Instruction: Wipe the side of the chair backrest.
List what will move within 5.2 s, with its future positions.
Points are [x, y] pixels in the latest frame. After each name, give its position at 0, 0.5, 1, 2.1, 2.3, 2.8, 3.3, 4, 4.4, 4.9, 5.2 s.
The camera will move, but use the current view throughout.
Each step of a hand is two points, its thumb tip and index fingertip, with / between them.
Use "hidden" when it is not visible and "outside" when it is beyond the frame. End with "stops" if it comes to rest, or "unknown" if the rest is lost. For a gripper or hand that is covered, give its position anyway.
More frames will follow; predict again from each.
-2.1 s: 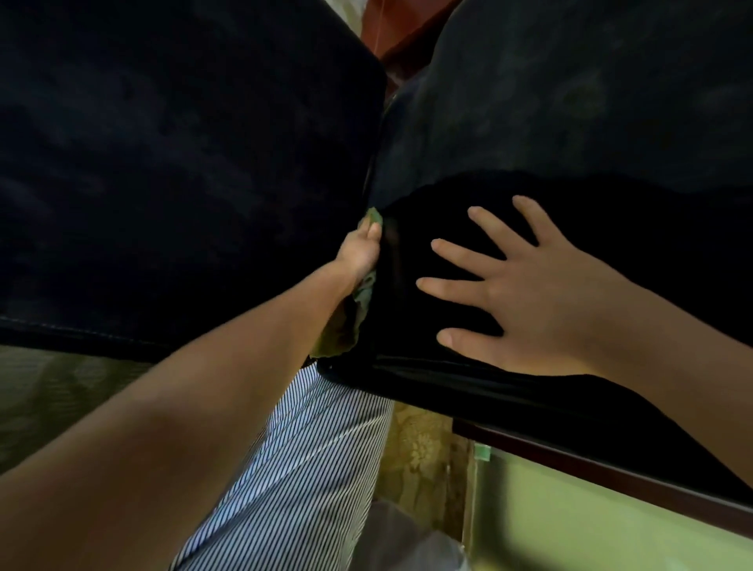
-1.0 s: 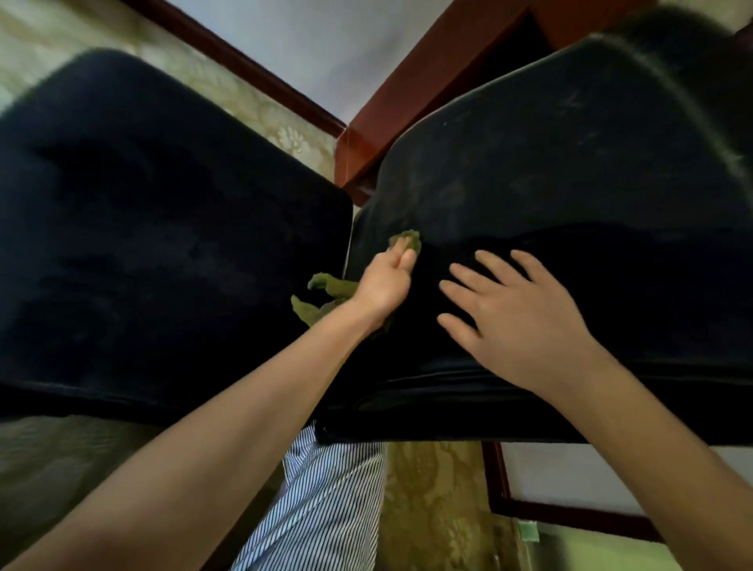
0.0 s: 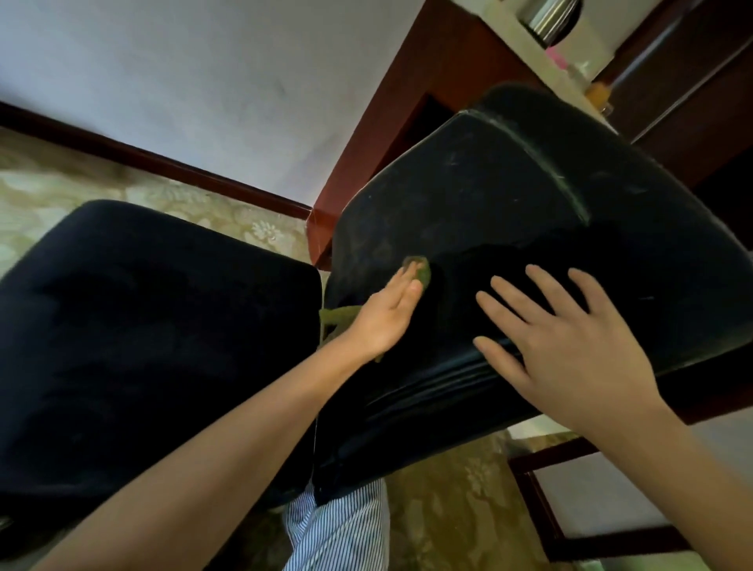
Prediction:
green cleaning cloth: [374, 304] [375, 306] [450, 310] [439, 281] [434, 285] [452, 268] [475, 278] [487, 278] [465, 231] [498, 267] [466, 261]
left hand: [420, 280]/[418, 258] [418, 261]/[411, 239] [513, 293]/[525, 252] [504, 224]/[507, 193] [494, 253]/[501, 217] [525, 212]/[537, 186] [560, 246]/[586, 221] [559, 247]/[586, 223] [540, 179]/[550, 164] [560, 240]/[584, 214] [548, 216]/[568, 189]
right hand: [484, 335]/[496, 296] [521, 358]/[537, 297] [539, 349]/[563, 289] [550, 328]/[574, 281] [548, 328]/[572, 283] [551, 326]/[568, 287] [566, 310]/[572, 288] [577, 298]/[576, 286] [572, 291]/[569, 275] stops

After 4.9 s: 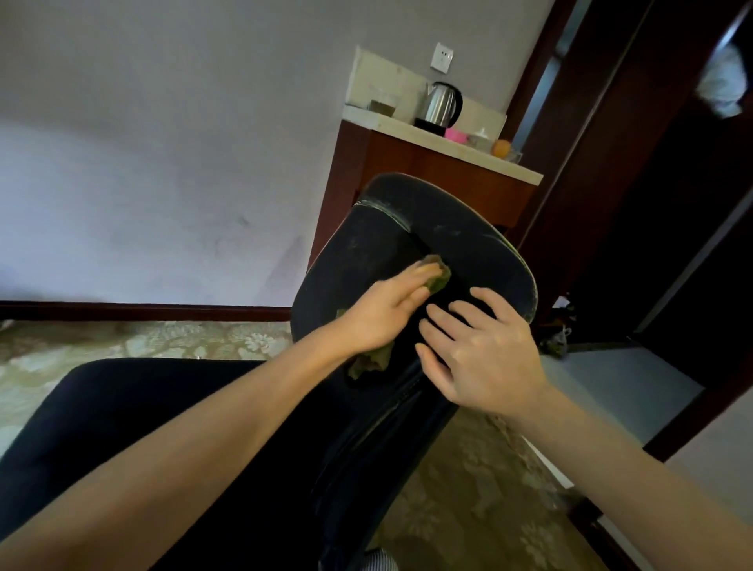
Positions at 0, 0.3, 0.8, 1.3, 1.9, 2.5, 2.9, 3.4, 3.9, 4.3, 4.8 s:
green cleaning cloth: [386, 324] [368, 325] [372, 299] [386, 292] [407, 298] [413, 282] [400, 318] [383, 292] [385, 253] [379, 265] [399, 265]
left hand: [421, 290]/[437, 264] [414, 273]/[426, 248] [408, 238]/[414, 230] [420, 215]/[419, 195] [474, 299]/[496, 254] [474, 251]/[484, 231] [487, 330]/[513, 274] [436, 219]/[446, 205] [452, 207]/[466, 202] [453, 226]/[482, 215] [469, 218]/[490, 216]
right hand: [419, 331]/[429, 318] [418, 328]/[430, 314] [422, 328]/[430, 317] [443, 325]/[441, 299] [449, 325]/[448, 273] [454, 319]/[451, 270] [462, 321]/[455, 271] [478, 311]/[476, 281] [480, 316]/[469, 277] [481, 317]/[470, 274] [480, 319]/[471, 270]

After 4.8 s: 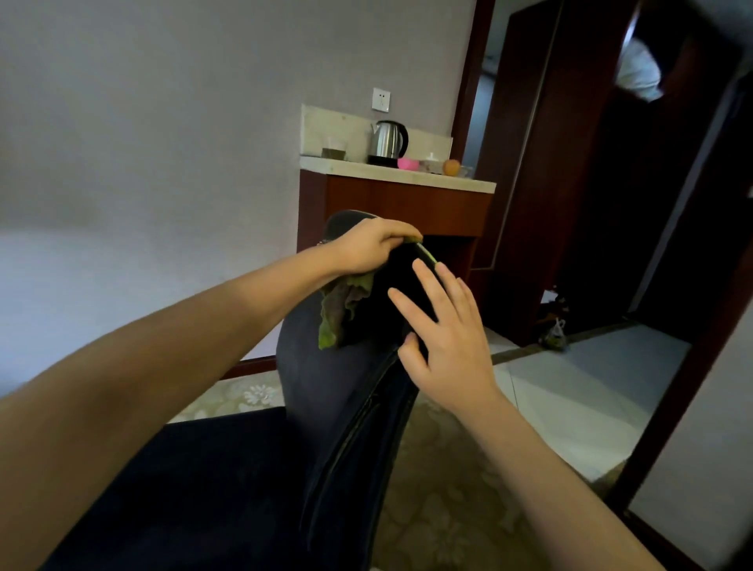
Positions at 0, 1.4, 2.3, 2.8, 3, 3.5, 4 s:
green cleaning cloth: [347, 292] [359, 329] [355, 361] [344, 384] [340, 383] [322, 423] [313, 444]
left hand: [398, 240]/[418, 234] [415, 261]/[442, 256] [412, 316]/[458, 306] [381, 389]/[422, 390] [389, 355]/[430, 353] [359, 435]/[407, 432] [361, 462]/[402, 451]
right hand: [408, 325]/[395, 285] [409, 388]/[418, 330] [410, 400]/[455, 314] [412, 429]/[416, 357] [447, 414]/[434, 345] [444, 441]/[411, 388] [456, 429]/[394, 403]

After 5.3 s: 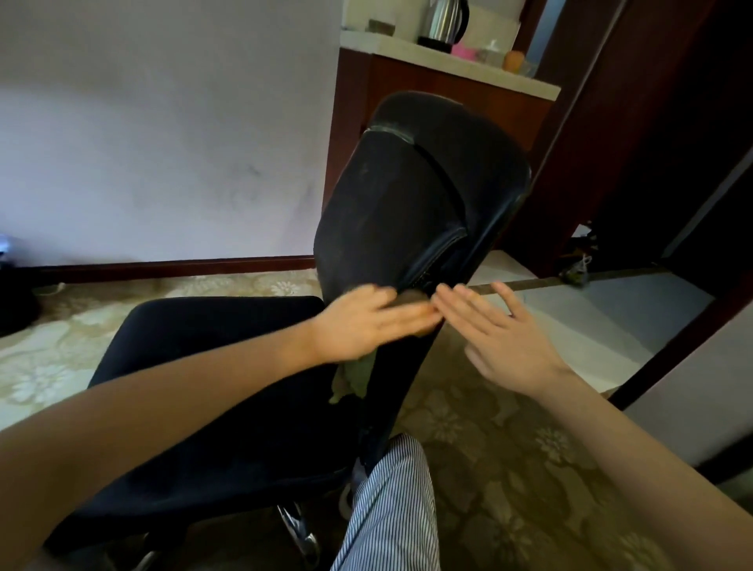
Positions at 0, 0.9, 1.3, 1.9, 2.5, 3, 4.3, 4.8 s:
green cleaning cloth: [362, 347] [389, 295] [393, 272] [370, 295] [365, 274] [347, 282] [330, 286] [334, 295]
left hand: [400, 313]/[438, 308] [397, 235]/[389, 216] [415, 197]/[413, 175] [364, 247]/[364, 237] [376, 196]/[377, 196] [370, 234]/[375, 227] [341, 253]/[341, 246] [355, 253]/[357, 245]
right hand: [469, 332]/[432, 289] [449, 293]/[429, 260] [417, 234]/[407, 194] [408, 222]/[392, 205] [401, 221]/[388, 201] [400, 225]/[383, 214] [374, 258]/[357, 257] [375, 258]/[357, 257]

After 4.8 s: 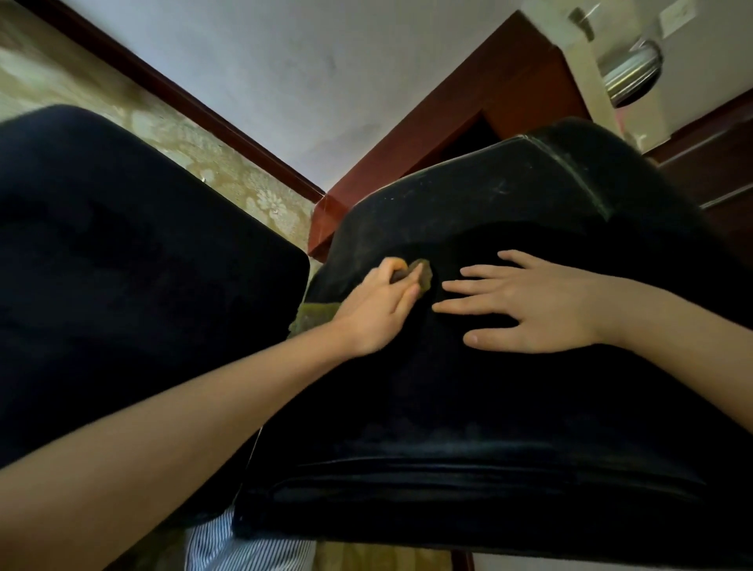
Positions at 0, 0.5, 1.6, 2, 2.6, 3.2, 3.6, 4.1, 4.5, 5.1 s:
green cleaning cloth: [347, 308] [294, 358] [407, 250] [386, 246] [431, 304] [317, 256] [369, 289] [326, 307] [355, 277] [316, 319]
left hand: [415, 284]/[419, 267] [344, 289]/[346, 290] [422, 198]/[433, 220] [427, 154]/[463, 193] [476, 309]/[476, 169] [324, 241]/[321, 234] [369, 299]/[387, 272] [326, 305]/[331, 290] [360, 278]/[367, 260] [319, 317]/[328, 317]
right hand: [458, 338]/[425, 303] [452, 328]/[420, 292] [470, 193]/[460, 184] [436, 203]/[428, 179] [470, 174]/[483, 193] [425, 306]/[402, 273] [400, 314]/[377, 292] [376, 318]/[353, 298] [371, 318]/[351, 298] [334, 316]/[317, 299]

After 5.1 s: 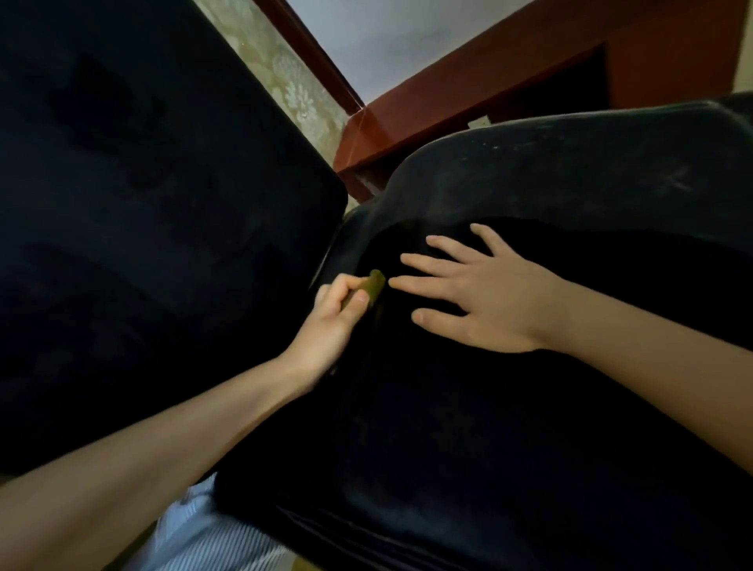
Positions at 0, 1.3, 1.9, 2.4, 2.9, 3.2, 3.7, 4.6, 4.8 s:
green cleaning cloth: [367, 291] [360, 245] [327, 299] [368, 239] [449, 215] [456, 245] [460, 212] [453, 210] [581, 204]
left hand: [372, 288]/[383, 292] [360, 243]/[364, 236] [342, 297]/[339, 292] [376, 240]/[378, 231] [448, 245]/[466, 240] [457, 262]/[468, 232] [470, 215]/[469, 239] [469, 213]/[464, 228] [600, 213]/[597, 207]
right hand: [408, 308]/[380, 272] [421, 300]/[380, 256] [419, 299]/[380, 255] [405, 304]/[380, 256] [439, 319]/[410, 284] [581, 351]/[517, 297] [630, 398]/[569, 294] [630, 397]/[580, 284] [643, 393]/[593, 281]

